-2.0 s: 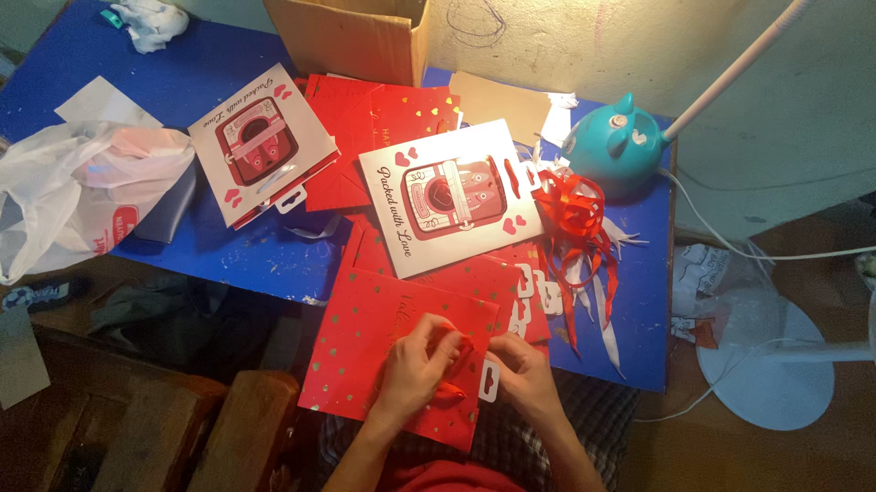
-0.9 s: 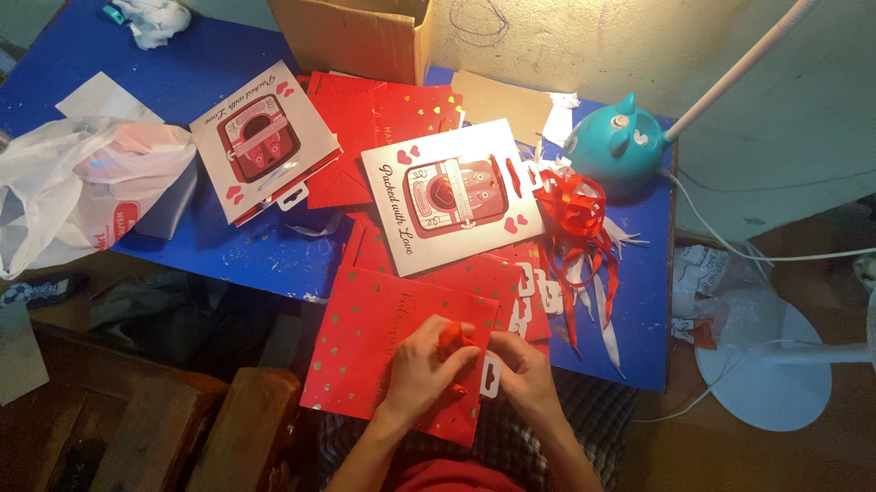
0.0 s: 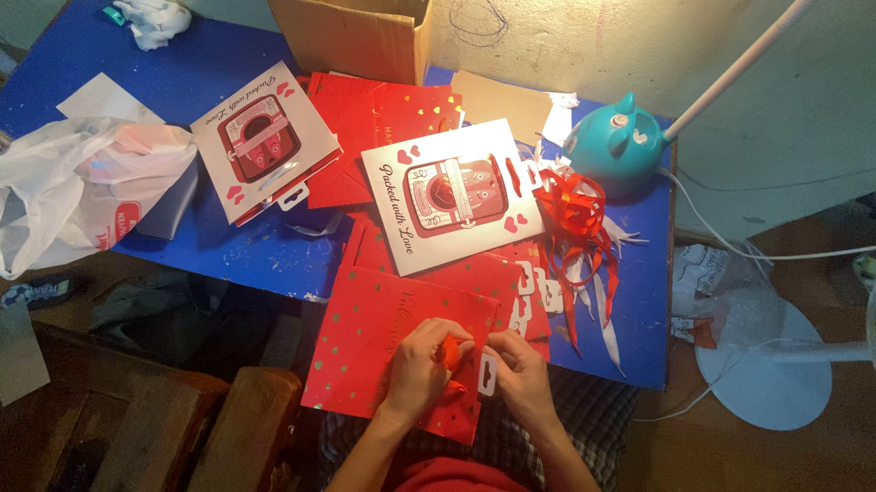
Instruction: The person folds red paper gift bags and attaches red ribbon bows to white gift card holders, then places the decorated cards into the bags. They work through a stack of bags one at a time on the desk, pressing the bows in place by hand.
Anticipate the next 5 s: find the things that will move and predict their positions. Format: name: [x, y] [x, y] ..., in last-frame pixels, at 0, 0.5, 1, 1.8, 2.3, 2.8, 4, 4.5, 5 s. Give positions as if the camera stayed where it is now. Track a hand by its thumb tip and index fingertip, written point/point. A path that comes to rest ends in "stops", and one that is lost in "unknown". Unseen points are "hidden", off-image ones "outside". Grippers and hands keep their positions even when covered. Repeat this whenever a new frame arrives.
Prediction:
red gift bag with gold hearts: [398, 354] [399, 351] [405, 355] [416, 357] [437, 343] [428, 346] [420, 345] stops
red satin ribbon: [450, 357] [451, 359] [445, 358] [398, 371] [396, 363] [390, 372] [375, 380] [355, 402] hidden
left hand: [472, 346]/[463, 336] [470, 346]/[463, 336] [474, 346]/[467, 338] [362, 318]/[333, 297] [495, 372]/[482, 355] [499, 378]/[469, 368] [483, 381]/[467, 374] stops
right hand: [485, 351]/[481, 350] [490, 345]/[483, 347] [494, 346]/[485, 347] [498, 351]/[491, 337] [536, 323]/[517, 311] [505, 362]/[489, 339] [491, 375]/[493, 369] stops

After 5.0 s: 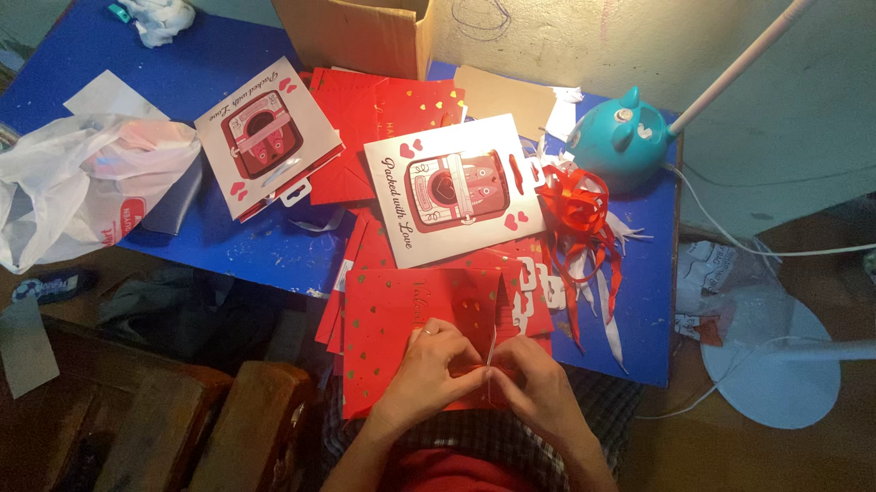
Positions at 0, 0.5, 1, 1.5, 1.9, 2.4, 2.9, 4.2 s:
right hand: [492, 372]/[498, 361] [491, 372]/[498, 362] [494, 372]/[499, 358] [494, 369]/[499, 353] [517, 354]/[517, 340] [519, 352]/[521, 348] [505, 370]/[502, 356] [513, 360]/[506, 346]

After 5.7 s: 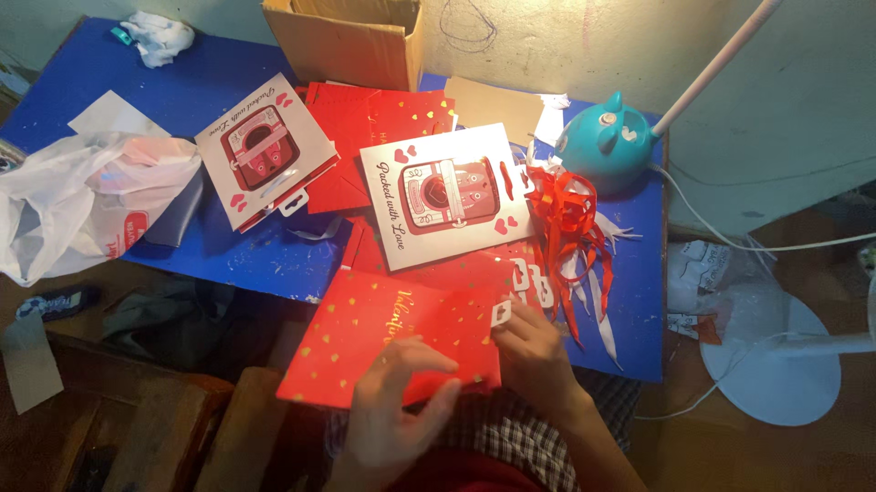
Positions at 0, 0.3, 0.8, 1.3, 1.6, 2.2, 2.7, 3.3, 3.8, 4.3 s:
red gift bag with gold hearts: [397, 342] [424, 302] [407, 333] [411, 337] [411, 346] [400, 347] [402, 343] stops
red satin ribbon: hidden hidden hidden hidden [473, 350] [465, 333] [464, 333] [461, 327] [457, 336] [448, 349]
left hand: [453, 383]/[439, 368] [483, 376]/[473, 373] [478, 326]/[465, 322] [468, 347]/[460, 346] [469, 359]/[464, 362] [444, 342]/[435, 346] [452, 331]/[444, 317] [456, 321]/[446, 305] [447, 317]/[448, 321] [444, 315]/[448, 316]
right hand: [497, 336]/[491, 331] [500, 340]/[492, 327] [491, 344]/[481, 333] [486, 355]/[480, 346] [486, 359]/[482, 349] [486, 350]/[476, 334] [483, 336]/[473, 328] stops

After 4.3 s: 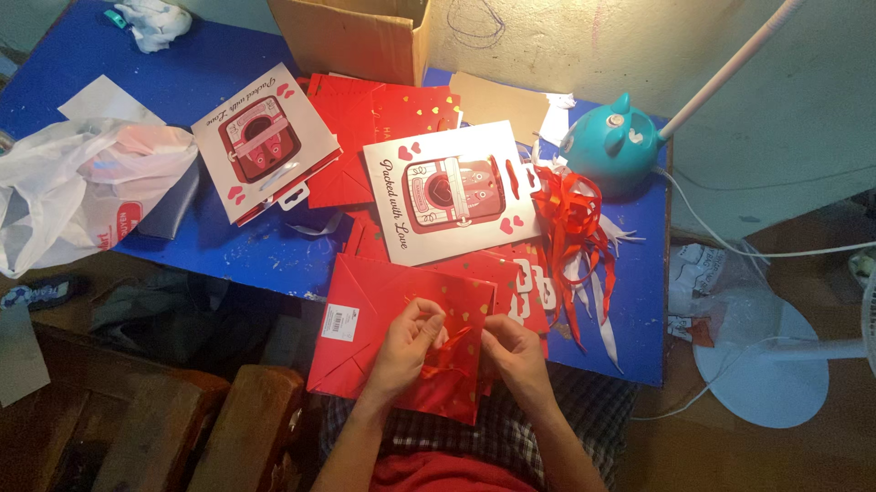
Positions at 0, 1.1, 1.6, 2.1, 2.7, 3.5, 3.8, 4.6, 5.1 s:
red satin ribbon: [445, 348] [447, 341] [446, 341] [445, 334] [437, 330] [438, 330] [440, 329] [439, 326] [373, 291]
left hand: [442, 314]/[446, 315] [448, 312]/[446, 312] [454, 316]/[449, 305] [460, 320]/[449, 319] [456, 323]/[454, 325] [461, 326]/[457, 326] [466, 327]/[463, 319] [454, 317]/[452, 313] [449, 347]/[442, 328]
right hand: [481, 331]/[472, 330] [478, 331]/[470, 329] [478, 331]/[469, 329] [478, 331]/[469, 326] [482, 327]/[476, 324] [484, 329]/[477, 324] [487, 328]/[479, 324] [478, 324]/[475, 315] [483, 321]/[478, 313]

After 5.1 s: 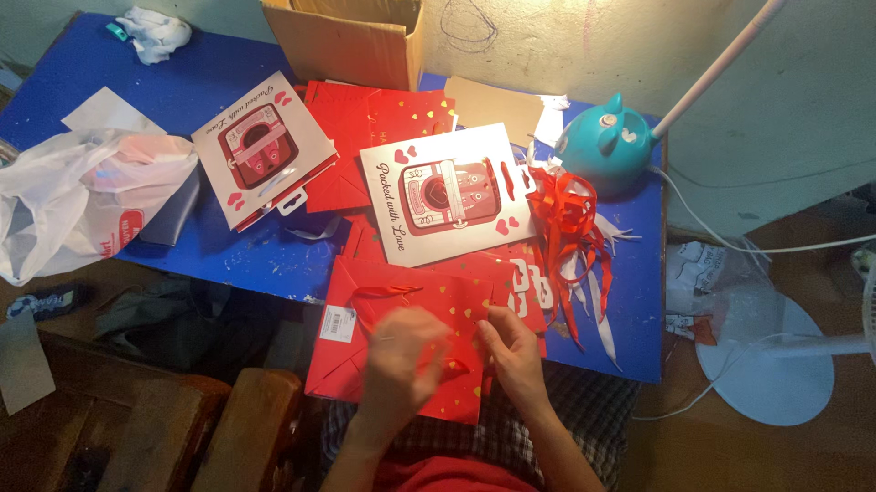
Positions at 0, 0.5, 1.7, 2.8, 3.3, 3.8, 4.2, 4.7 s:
red satin ribbon: [372, 294] [358, 311] [383, 314] [402, 315] [440, 341] [478, 366] [480, 368] hidden
left hand: [449, 348]/[442, 330] [474, 377]/[459, 365] [466, 361]/[455, 356] [464, 358]/[452, 356] [466, 359]/[453, 354] [471, 357]/[457, 355] [469, 356]/[455, 355] [474, 388]/[460, 368]
right hand: [483, 322]/[478, 315] [493, 360]/[484, 345] [473, 380]/[476, 362] [473, 378]/[476, 361] [472, 374]/[476, 361] [487, 355]/[488, 344] [490, 353]/[490, 350] [479, 367]/[481, 356]

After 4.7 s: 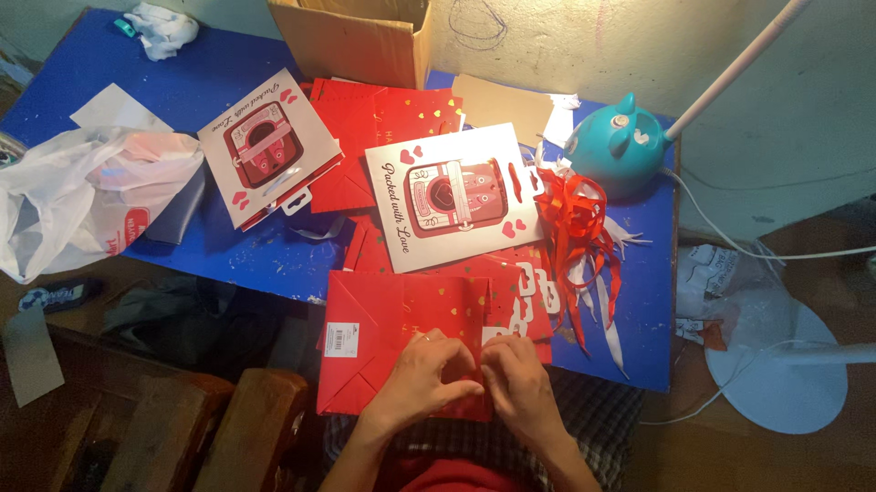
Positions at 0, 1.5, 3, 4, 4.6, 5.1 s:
left hand: [477, 390]/[464, 369] [488, 377]/[469, 352] [470, 375]/[469, 365] [470, 376]/[470, 369] [471, 366]/[464, 354] [475, 362]/[466, 360]

